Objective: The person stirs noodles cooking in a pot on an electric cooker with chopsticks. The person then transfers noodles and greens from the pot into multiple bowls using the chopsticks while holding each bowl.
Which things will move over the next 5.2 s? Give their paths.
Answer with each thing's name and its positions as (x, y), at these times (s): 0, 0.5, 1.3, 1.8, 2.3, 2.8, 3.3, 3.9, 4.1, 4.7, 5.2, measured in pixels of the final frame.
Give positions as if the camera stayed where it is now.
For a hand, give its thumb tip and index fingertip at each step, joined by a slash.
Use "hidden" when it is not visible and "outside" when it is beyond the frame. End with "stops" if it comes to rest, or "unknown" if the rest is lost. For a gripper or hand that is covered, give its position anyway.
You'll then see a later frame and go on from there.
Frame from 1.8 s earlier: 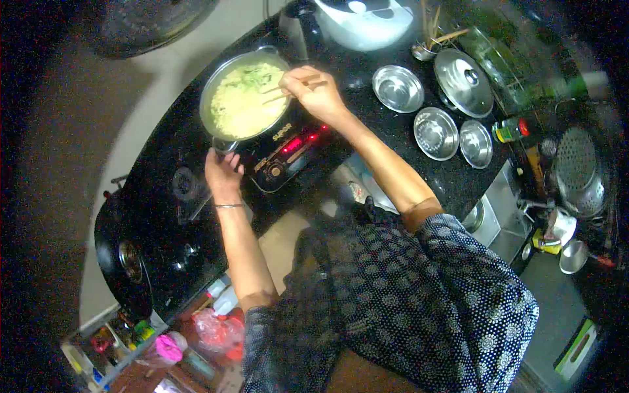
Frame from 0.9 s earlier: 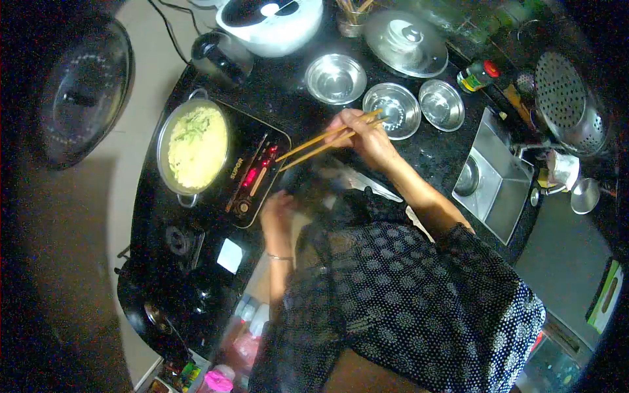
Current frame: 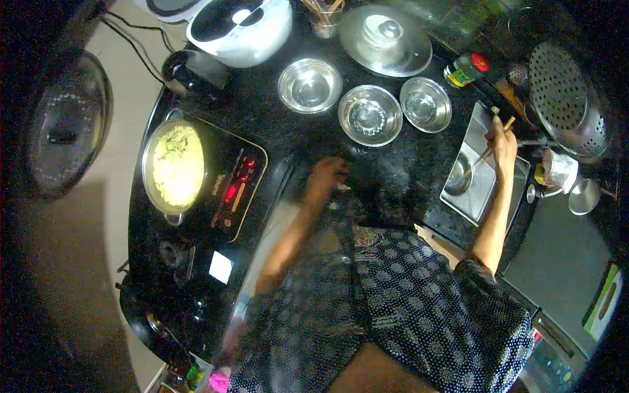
pair of wooden chopsticks: (494, 143) (447, 115) (458, 155) (468, 138) (503, 156) (402, 124) (417, 123) (446, 162) (442, 166) (451, 156) (449, 153)
small steel bowl: (426, 104) (425, 103) (415, 136) (347, 129) (435, 180) (307, 165) (308, 166) (338, 149) (347, 140) (358, 124) (355, 123)
small steel bowl: (371, 115) (371, 115) (371, 115) (371, 115) (371, 115) (369, 116) (383, 127) (422, 118) (434, 115) (420, 117) (418, 116)
left hand: (339, 161)/(345, 165) (324, 174)/(330, 171) (367, 148)/(364, 139) (335, 141)/(330, 127) (415, 180)/(424, 151) (294, 179)/(287, 166) (297, 183)/(294, 171) (330, 165)/(324, 150) (341, 164)/(334, 143) (346, 135)/(345, 126) (343, 136)/(340, 130)
right hand: (493, 119)/(488, 129) (438, 120)/(441, 126) (442, 137)/(444, 136) (459, 114)/(456, 123) (500, 116)/(496, 119) (389, 128)/(397, 135) (413, 128)/(415, 123) (441, 137)/(441, 141) (444, 137)/(447, 144) (443, 132)/(442, 136) (442, 129)/(439, 131)

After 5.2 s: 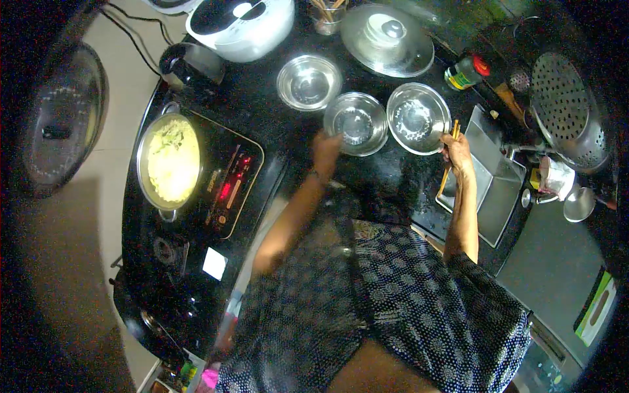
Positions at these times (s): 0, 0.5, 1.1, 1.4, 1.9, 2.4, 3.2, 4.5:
pair of wooden chopsticks: (449, 157) (433, 157) (492, 131) (396, 107) (180, 156) (177, 169) (158, 169) (144, 172)
small steel bowl: (419, 119) (384, 134) (272, 264) (248, 212) (216, 308) (225, 323) (216, 312) (213, 314)
noodles with greens: (173, 160) (173, 160) (173, 160) (173, 160) (173, 160) (170, 175) (165, 181) (166, 181)
left hand: (343, 137)/(340, 130) (344, 138)/(338, 130) (370, 176)/(368, 153) (275, 195)/(257, 181) (232, 317)/(229, 310) (242, 327)/(240, 322) (240, 311)/(237, 309) (236, 313)/(236, 309)
right hand: (442, 134)/(440, 136) (420, 137)/(421, 140) (495, 100)/(485, 102) (408, 76)/(402, 80) (170, 146)/(178, 145) (168, 157)/(171, 159) (151, 172)/(155, 165) (137, 174)/(142, 173)

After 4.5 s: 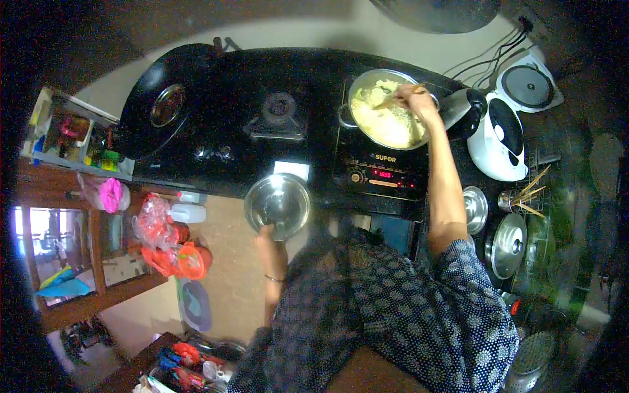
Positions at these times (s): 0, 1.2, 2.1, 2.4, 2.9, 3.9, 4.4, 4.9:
pair of wooden chopsticks: (405, 95) (432, 98) (465, 166) (455, 193) (413, 203) (425, 133) (431, 121) (416, 119)
small steel bowl: (278, 206) (278, 207) (284, 201) (281, 200) (285, 199) (287, 194) (283, 197) (299, 178)
left hand: (276, 228)/(277, 223) (277, 228)/(276, 220) (275, 222)/(277, 215) (270, 218)/(276, 212) (286, 224)/(280, 219) (282, 216)/(278, 206) (281, 218)/(283, 213) (292, 208)/(291, 198)
right hand: (403, 88)/(402, 92) (435, 90)/(430, 91) (482, 156)/(472, 160) (456, 173)/(452, 178) (413, 213)/(418, 191) (440, 123)/(432, 123) (444, 114)/(439, 116) (430, 114)/(422, 115)

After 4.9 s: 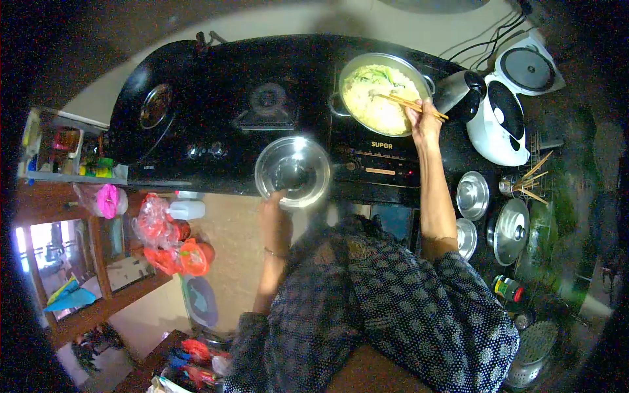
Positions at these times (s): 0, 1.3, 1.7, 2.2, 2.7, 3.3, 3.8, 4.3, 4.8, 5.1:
pair of wooden chopsticks: (413, 105) (441, 76) (477, 50) (470, 60) (447, 112) (404, 98) (424, 99) (464, 61) (457, 66) (449, 99)
small steel bowl: (293, 172) (344, 143) (355, 132) (364, 120) (356, 127) (349, 132) (346, 129) (352, 119) (370, 105) (365, 102)
noodles with greens: (380, 98) (385, 83) (406, 56) (391, 69) (358, 125) (348, 128) (356, 114) (380, 86) (378, 88) (370, 101)
left hand: (287, 204)/(285, 193) (332, 164)/(336, 150) (348, 159)/(347, 147) (360, 153)/(354, 135) (346, 146)/(350, 134) (336, 148)/(339, 134) (329, 147)/(333, 139) (333, 131)/(339, 126) (352, 114)/(359, 111) (349, 114)/(354, 109)
right hand: (427, 99)/(419, 101) (472, 82)/(458, 82) (511, 58)/(495, 57) (504, 62)/(489, 65) (470, 104)/(457, 105) (412, 88)/(403, 92) (439, 92)/(427, 94) (489, 60)/(474, 60) (477, 56)/(462, 63) (475, 92)/(463, 93)

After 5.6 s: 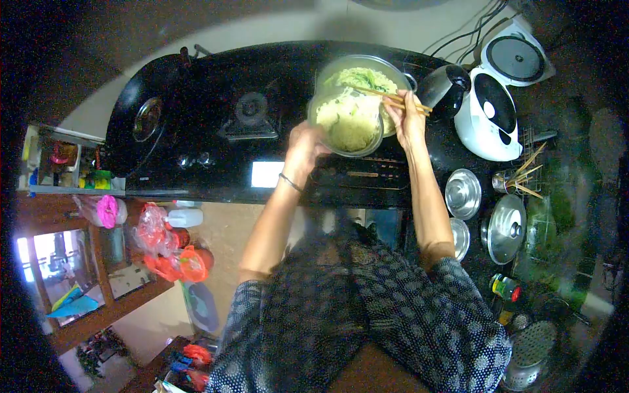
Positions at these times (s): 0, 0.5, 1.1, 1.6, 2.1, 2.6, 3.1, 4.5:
pair of wooden chopsticks: (393, 99) (405, 48) (415, 49) (447, 77) (392, 100) (399, 64) (435, 16) (397, 108)
small steel bowl: (346, 123) (342, 121) (351, 107) (348, 107) (327, 115) (330, 120) (334, 114) (307, 129)
noodles with greens: (349, 119) (349, 109) (353, 100) (351, 109) (326, 115) (330, 120) (327, 113) (306, 130)
left hand: (322, 129)/(324, 118) (321, 127)/(314, 117) (333, 113)/(336, 101) (326, 124)/(325, 103) (305, 130)/(298, 112) (309, 133)/(304, 118) (315, 126)/(306, 114) (288, 149)/(280, 132)
right hand: (410, 92)/(400, 92) (450, 46)/(434, 50) (446, 31)/(432, 40) (464, 66)/(452, 70) (404, 92)/(395, 93) (435, 61)/(421, 63) (489, 18)/(462, 17) (413, 93)/(406, 96)

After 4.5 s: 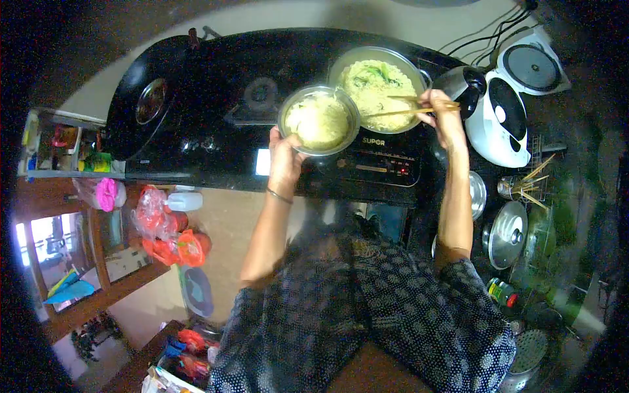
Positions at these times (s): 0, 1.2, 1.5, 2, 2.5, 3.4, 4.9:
pair of wooden chopsticks: (413, 106) (427, 74) (456, 51) (465, 50) (450, 72) (418, 90) (431, 51)
small steel bowl: (319, 120) (321, 119) (326, 115) (328, 113) (329, 111) (316, 116) (345, 101)
noodles with greens: (318, 121) (321, 119) (326, 115) (328, 113) (328, 112) (316, 117) (350, 91)
left hand: (298, 140)/(291, 122) (308, 143)/(299, 117) (312, 140)/(302, 111) (315, 137)/(306, 110) (317, 131)/(306, 106) (305, 141)/(296, 115) (333, 121)/(325, 91)
right hand: (431, 92)/(423, 94) (455, 76)/(440, 77) (487, 56)/(470, 55) (495, 50)/(478, 51) (483, 68)/(470, 71) (444, 87)/(432, 90) (473, 49)/(457, 54)

